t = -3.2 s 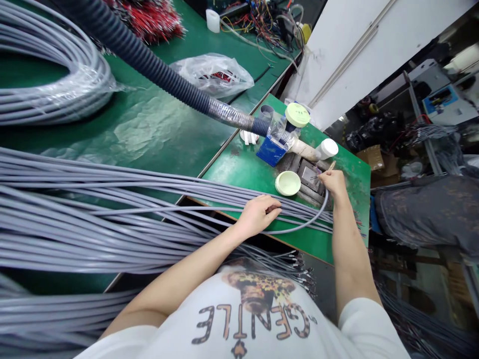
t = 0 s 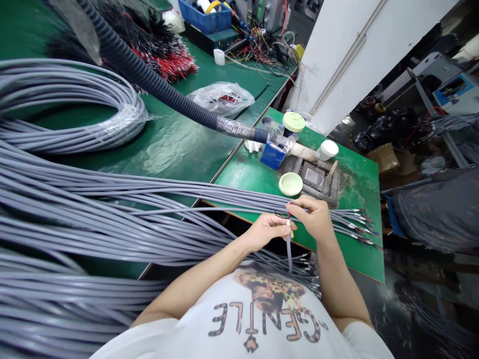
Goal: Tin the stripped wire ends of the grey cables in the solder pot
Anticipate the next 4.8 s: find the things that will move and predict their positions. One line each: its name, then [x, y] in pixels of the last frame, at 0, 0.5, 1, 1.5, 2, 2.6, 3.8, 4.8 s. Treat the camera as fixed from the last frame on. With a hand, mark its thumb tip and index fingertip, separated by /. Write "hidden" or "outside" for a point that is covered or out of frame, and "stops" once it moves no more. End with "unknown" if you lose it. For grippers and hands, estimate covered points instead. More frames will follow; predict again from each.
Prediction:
grey cable with stripped wire ends: [289, 249] [289, 240] [285, 238] [339, 220] [328, 211] [321, 211] [310, 193] [308, 239]
left hand: [292, 229]/[294, 232] [285, 217]/[289, 217] [278, 206]/[282, 210] [282, 226]/[288, 217] [284, 268]/[296, 260] [284, 257]/[294, 253] [279, 240]/[287, 235] [301, 226]/[300, 223]
right hand: [289, 207]/[289, 212] [294, 206]/[290, 208] [289, 223]/[278, 217] [319, 186]/[314, 178] [308, 174]/[303, 173] [302, 173]/[298, 174] [331, 165]/[328, 166] [303, 234]/[298, 235]

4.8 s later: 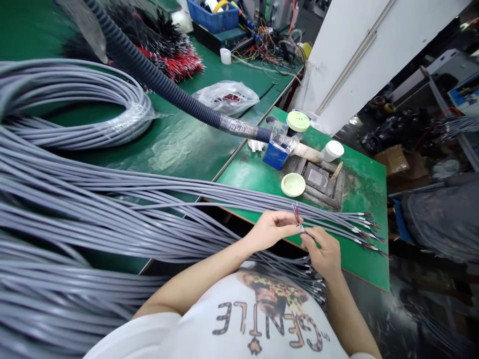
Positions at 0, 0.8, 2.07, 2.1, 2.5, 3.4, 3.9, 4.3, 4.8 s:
grey cable with stripped wire ends: [309, 242] [309, 252] [321, 224] [321, 224] [320, 240] [308, 250] [307, 250] [306, 248] [327, 230]
left hand: [301, 229]/[301, 225] [293, 212]/[289, 216] [287, 210]/[287, 207] [286, 210]/[287, 207] [293, 214]/[295, 210] [292, 211]/[292, 213] [294, 211]/[293, 214] [297, 209]/[296, 211] [297, 210]/[298, 207]
right hand: [303, 237]/[299, 238] [293, 224]/[295, 215] [322, 181]/[329, 187] [323, 181]/[329, 188] [309, 202]/[307, 213] [293, 217]/[298, 234] [296, 210]/[298, 219] [300, 205]/[300, 211] [326, 181]/[329, 188]

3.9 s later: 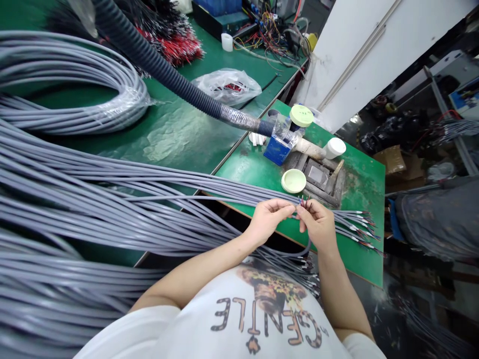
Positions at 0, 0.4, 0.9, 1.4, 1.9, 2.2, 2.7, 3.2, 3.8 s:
grey cable with stripped wire ends: [308, 247] [307, 245] [326, 228] [320, 219] [321, 218] [329, 225] [327, 243] [323, 244] [327, 257]
grey cable with stripped wire ends: [228, 198] [228, 198] [228, 198] [228, 198] [228, 198] [228, 198] [228, 198] [228, 198] [305, 220]
left hand: [296, 208]/[294, 210] [299, 206]/[298, 208] [298, 207]/[299, 204] [294, 207]/[297, 203] [294, 207]/[297, 203] [293, 207]/[297, 203] [291, 207]/[294, 204] [292, 210]/[295, 207] [297, 219]/[301, 215]
right hand: [298, 207]/[299, 215] [302, 202]/[301, 208] [327, 179]/[330, 185] [324, 176]/[326, 180] [322, 176]/[325, 179] [328, 176]/[331, 184] [319, 201]/[318, 214] [317, 206]/[311, 216] [329, 222]/[324, 235]

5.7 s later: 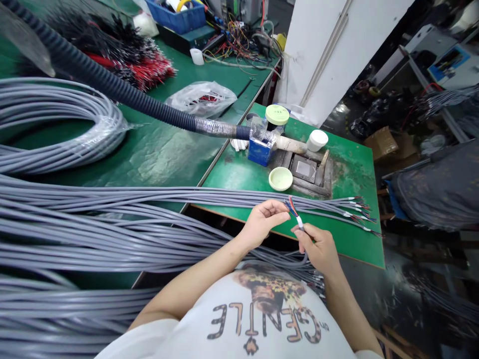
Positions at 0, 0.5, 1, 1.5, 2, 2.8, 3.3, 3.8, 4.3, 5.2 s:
grey cable with stripped wire ends: [305, 244] [302, 252] [299, 251] [299, 246] [298, 245] [304, 241] [302, 238] [300, 240] [303, 226] [308, 212]
left hand: [290, 216]/[286, 213] [289, 215]/[286, 216] [286, 215]/[284, 214] [283, 209]/[281, 211] [285, 221]/[284, 223] [296, 220]/[292, 218] [296, 215]/[292, 215] [287, 209]/[285, 211] [272, 207]/[275, 209] [272, 206]/[274, 207]
right hand: [298, 231]/[294, 239] [294, 234]/[288, 241] [291, 230]/[289, 240] [289, 232]/[287, 242] [285, 242]/[285, 252] [292, 223]/[298, 211] [295, 218]/[298, 221] [296, 207]/[299, 214] [287, 174]/[291, 179] [310, 165]/[313, 168]

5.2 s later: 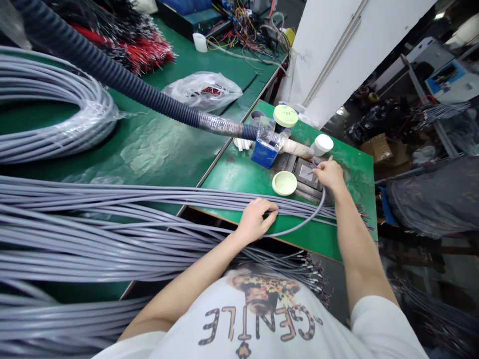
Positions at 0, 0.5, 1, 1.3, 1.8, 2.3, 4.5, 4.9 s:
grey cable with stripped wire ends: [310, 218] [309, 215] [311, 226] [305, 229] [315, 223] [309, 217] hidden [299, 256]
left hand: [276, 212]/[278, 213] [276, 212]/[279, 212] [276, 212]/[279, 211] [276, 212]/[278, 211] [276, 211]/[278, 212] [276, 212]/[278, 212] [313, 274]/[312, 252] [303, 263]/[301, 250]
right hand: [315, 170]/[317, 174] [314, 171]/[315, 174] [300, 176]/[304, 181] [288, 179]/[290, 183] [310, 172]/[313, 176] [314, 172]/[316, 175] unknown

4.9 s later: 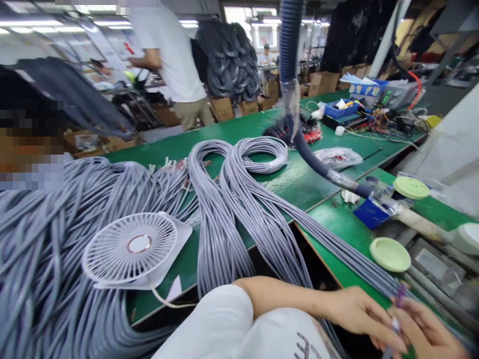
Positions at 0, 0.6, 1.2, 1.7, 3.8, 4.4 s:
grey cable with stripped wire ends: [389, 349] [392, 340] [386, 339] [382, 327] [363, 318] [372, 324]
left hand: [396, 349]/[393, 345] [385, 304]/[377, 301] [384, 292]/[379, 299] [380, 298]/[382, 306] [380, 304]/[373, 307] [382, 309]/[373, 311]
right hand: [388, 309]/[392, 298] [394, 312]/[385, 314] [378, 310]/[376, 316] [388, 311]/[383, 306] unknown

